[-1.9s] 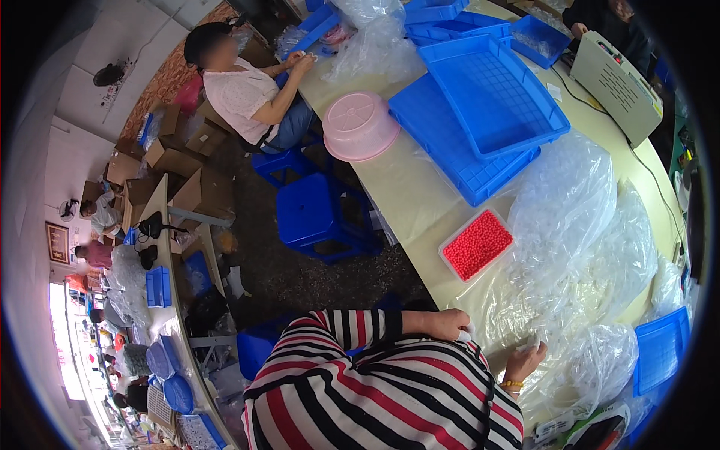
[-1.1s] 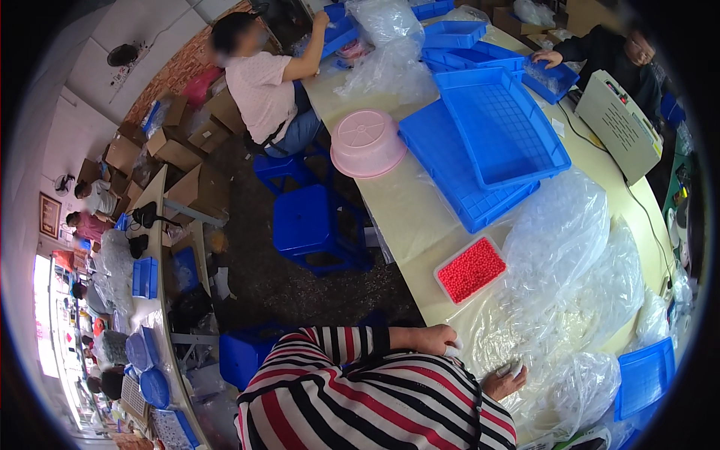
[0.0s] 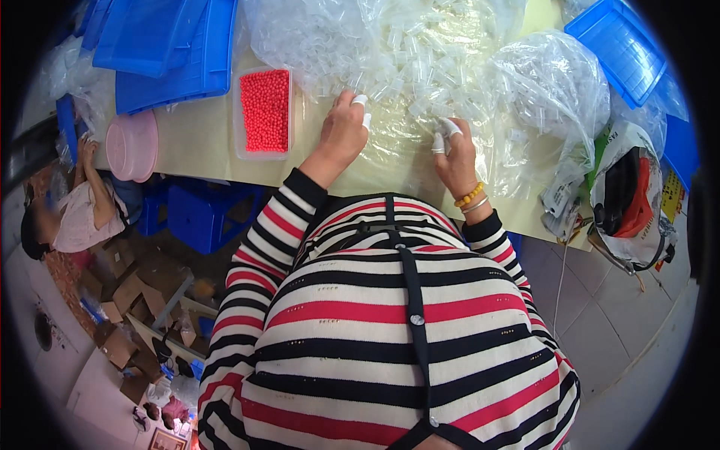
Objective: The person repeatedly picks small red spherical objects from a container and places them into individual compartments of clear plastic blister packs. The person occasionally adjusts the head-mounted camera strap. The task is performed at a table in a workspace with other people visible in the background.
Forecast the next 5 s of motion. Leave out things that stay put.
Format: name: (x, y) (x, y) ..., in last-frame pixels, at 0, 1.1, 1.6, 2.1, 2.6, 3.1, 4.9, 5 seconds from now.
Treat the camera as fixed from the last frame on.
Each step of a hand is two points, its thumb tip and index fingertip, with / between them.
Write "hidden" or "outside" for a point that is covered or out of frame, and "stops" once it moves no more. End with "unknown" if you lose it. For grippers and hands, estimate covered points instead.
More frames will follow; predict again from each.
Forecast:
clear plastic tube: (440, 127) (436, 142) (434, 146) (431, 149) (429, 149) (405, 136) hidden hidden
small clear plastic cap: hidden (274, 113) (279, 107) (280, 106) (276, 107) (384, 123) hidden hidden
left hand: (362, 114)/(361, 100) (269, 121)/(263, 107) (279, 109)/(277, 99) (279, 109)/(276, 97) (280, 108)/(277, 96) (378, 128)/(385, 120) (379, 102)/(378, 97) (380, 102)/(379, 97)
right hand: (437, 140)/(439, 125) (436, 151)/(427, 140) (425, 157)/(427, 144) (422, 158)/(425, 148) (419, 160)/(425, 151) (406, 142)/(407, 133) (425, 113)/(443, 125) (413, 113)/(433, 126)

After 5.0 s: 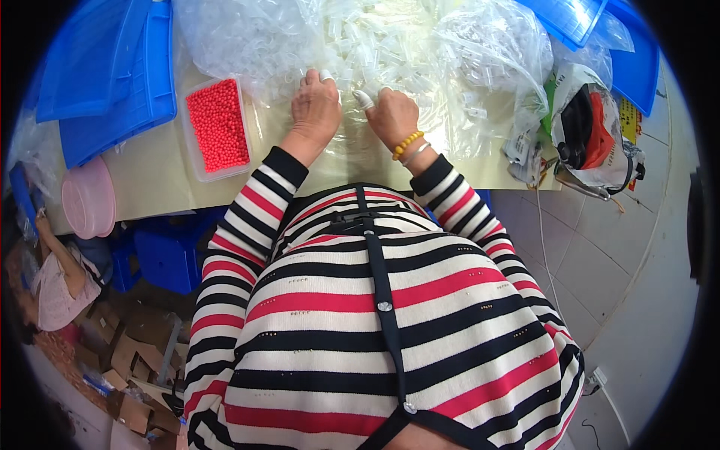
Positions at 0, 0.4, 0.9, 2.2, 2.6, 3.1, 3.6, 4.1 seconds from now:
clear plastic tube: hidden (383, 111) (385, 111) (370, 124) (367, 131) (351, 127) (341, 133) hidden
small clear plastic cap: hidden hidden (308, 90) (297, 116) (344, 126) (344, 124) hidden hidden
small red bead: hidden hidden hidden (301, 112) (346, 126) hidden hidden hidden
left hand: (326, 94)/(324, 89) (316, 115)/(305, 105) (305, 92)/(301, 86) (293, 118)/(290, 112) (342, 128)/(341, 123) (335, 134)/(340, 127) (333, 141)/(337, 141) (324, 109)/(333, 97)
right hand: (361, 97)/(382, 105) (381, 122)/(390, 115) (384, 122)/(389, 114) (367, 137)/(376, 125) (370, 137)/(374, 131) (361, 136)/(363, 135) (353, 146)/(355, 148) (507, 89)/(510, 93)

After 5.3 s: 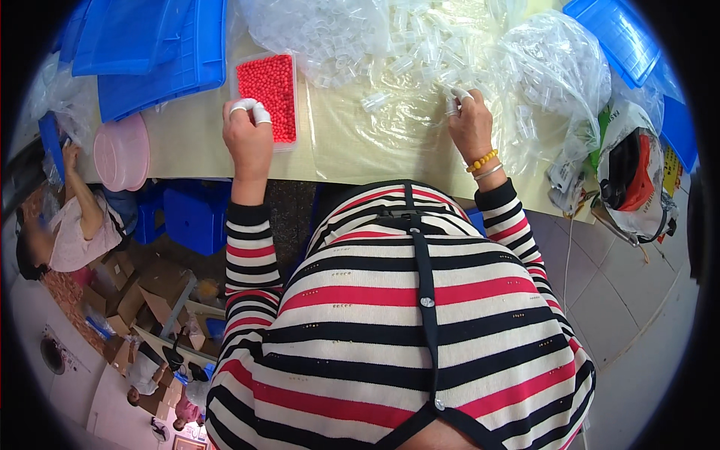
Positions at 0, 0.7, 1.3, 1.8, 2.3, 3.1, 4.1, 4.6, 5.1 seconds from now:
clear plastic tube: (451, 99) (402, 109) (439, 120) (436, 119) (430, 117) (425, 115) (388, 120) hidden hidden
small clear plastic cap: hidden hidden hidden (295, 93) (282, 90) (386, 109) hidden hidden hidden
left hand: (263, 105)/(260, 102) (343, 92)/(343, 86) (359, 101)/(359, 101) (311, 96)/(308, 82) (284, 93)/(280, 85) (385, 110)/(388, 103) (380, 129)/(387, 123) (326, 90)/(320, 87) (278, 101)/(280, 93)
right hand: (450, 102)/(450, 93) (396, 118)/(391, 111) (431, 125)/(433, 113) (434, 129)/(436, 123) (427, 125)/(427, 112) (421, 121)/(427, 107) (401, 135)/(400, 134) (538, 111)/(544, 111) (475, 114)/(479, 114)

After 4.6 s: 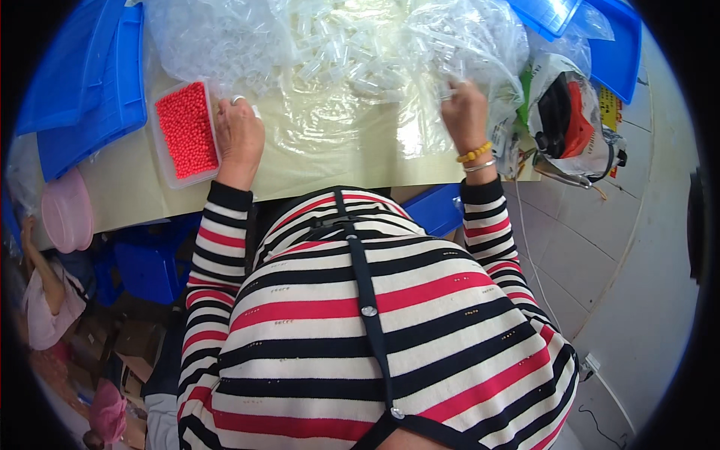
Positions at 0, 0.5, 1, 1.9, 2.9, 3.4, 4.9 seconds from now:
clear plastic tube: hidden (395, 100) (384, 108) (366, 127) (364, 112) (331, 121) hidden
small clear plastic cap: hidden (200, 129) (197, 127) (197, 113) (209, 117) (319, 121) hidden
left hand: (242, 111)/(236, 110) (196, 130)/(198, 122) (204, 131)/(197, 121) (210, 126)/(208, 124) (213, 119)/(208, 111) (314, 128)/(319, 118) (263, 120)/(264, 110)
right hand: (454, 86)/(460, 84) (391, 104)/(396, 103) (378, 113)/(381, 113) (362, 126)/(364, 124) (361, 123)/(364, 112) (340, 129)/(343, 127) (331, 100)/(337, 90)

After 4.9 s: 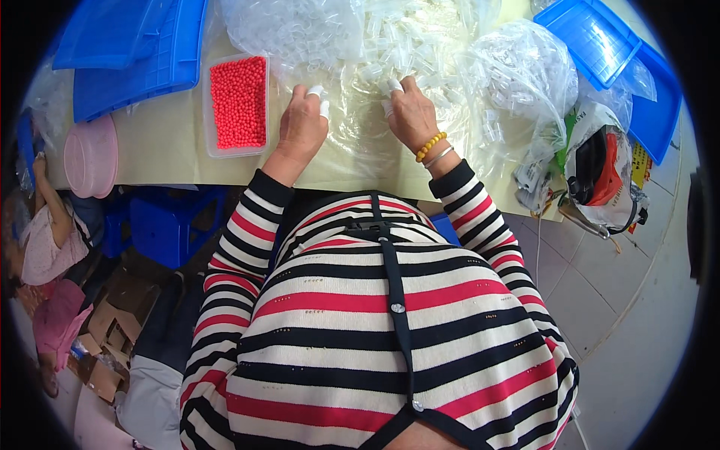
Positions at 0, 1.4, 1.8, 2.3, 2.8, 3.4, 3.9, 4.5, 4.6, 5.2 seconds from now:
clear plastic tube: (388, 92) (393, 107) (394, 123) (397, 122) (395, 116) (367, 111) (358, 119) hidden hidden hidden
small clear plastic cap: (323, 97) (250, 99) (252, 96) (248, 98) (324, 101) (360, 107) hidden hidden hidden hidden
clear plastic tube: hidden hidden hidden hidden hidden hidden hidden hidden (418, 105) (404, 100)
small clear plastic cap: hidden hidden hidden hidden hidden hidden hidden (341, 90) (332, 97) (249, 100)
left hand: (317, 108)/(319, 99) (256, 102)/(246, 96) (252, 100)/(247, 91) (256, 99)/(246, 94) (320, 101)/(317, 93) (352, 120)/(362, 110) (344, 127)/(350, 123) (329, 90)/(330, 82) (325, 100)/(324, 92) (253, 101)/(246, 92)
right hand: (386, 103)/(393, 95) (391, 114)/(391, 104) (390, 131)/(398, 127) (389, 123)/(403, 126) (394, 125)/(395, 113) (375, 125)/(376, 123) (366, 133)/(365, 132) (453, 109)/(458, 110) (419, 109)/(427, 109) (406, 112)/(397, 110)

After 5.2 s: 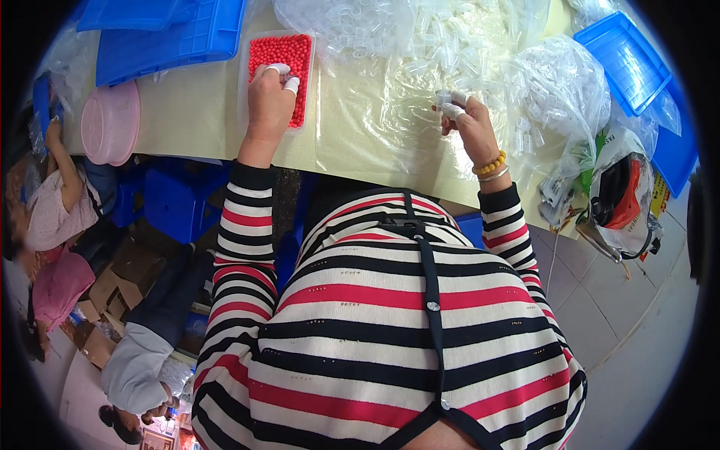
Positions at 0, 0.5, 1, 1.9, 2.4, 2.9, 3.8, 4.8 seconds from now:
clear plastic tube: (446, 99) (443, 98) (446, 114) (437, 105) (435, 90) (363, 102) hidden hidden
small clear plastic cap: (288, 78) (285, 80) (363, 85) (424, 98) hidden hidden hidden hidden
left hand: (291, 80)/(286, 69) (293, 81)/(286, 70) (354, 80)/(352, 71) (420, 122)/(413, 117) (429, 111)/(426, 105) (405, 123)/(410, 117) (365, 78)/(362, 56) (384, 20)/(365, 6)
right hand: (447, 111)/(438, 108) (436, 105)/(436, 97) (441, 122)/(444, 112) (428, 111)/(431, 108) (428, 105)/(431, 102) (407, 123)/(410, 121) (500, 120)/(501, 119) (375, 11)/(380, 12)

